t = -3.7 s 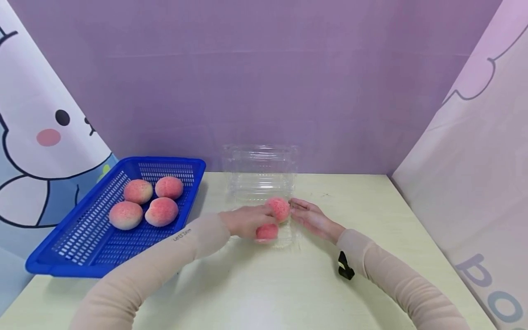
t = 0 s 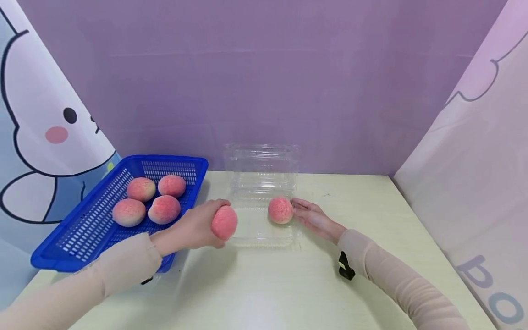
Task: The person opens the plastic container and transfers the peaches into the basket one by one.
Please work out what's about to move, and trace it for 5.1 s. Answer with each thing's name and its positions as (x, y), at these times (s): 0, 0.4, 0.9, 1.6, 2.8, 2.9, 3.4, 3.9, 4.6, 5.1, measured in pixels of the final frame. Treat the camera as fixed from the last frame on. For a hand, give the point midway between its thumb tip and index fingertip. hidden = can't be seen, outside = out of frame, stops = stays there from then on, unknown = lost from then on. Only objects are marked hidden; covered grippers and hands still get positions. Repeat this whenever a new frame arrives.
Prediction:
pink peach: (224, 222) (187, 214) (140, 211) (114, 234) (117, 238) (117, 238) (117, 238) (114, 239) stops
left hand: (226, 224) (190, 218) (146, 210) (121, 234) (122, 239) (122, 239) (122, 238) (121, 227) (192, 223) (246, 224)

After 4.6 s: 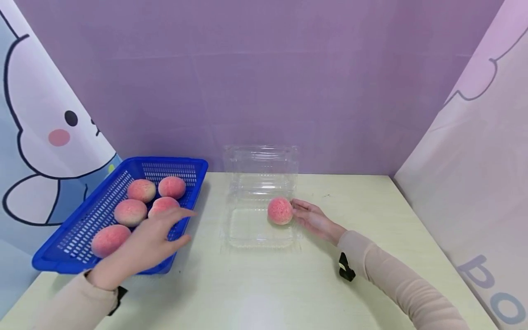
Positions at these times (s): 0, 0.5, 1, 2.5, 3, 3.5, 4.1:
pink peach: (280, 211) (280, 211) (280, 211) (282, 214) (278, 217) (277, 216) (270, 206)
left hand: (192, 225) (245, 226) (261, 212) (285, 214) (279, 220) (277, 218) (268, 210)

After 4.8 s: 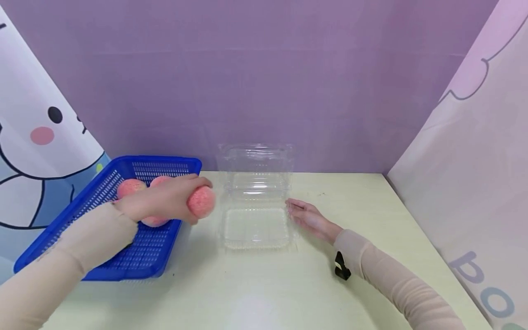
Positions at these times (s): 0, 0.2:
pink peach: (201, 202) (175, 210)
left hand: (204, 204) (180, 212)

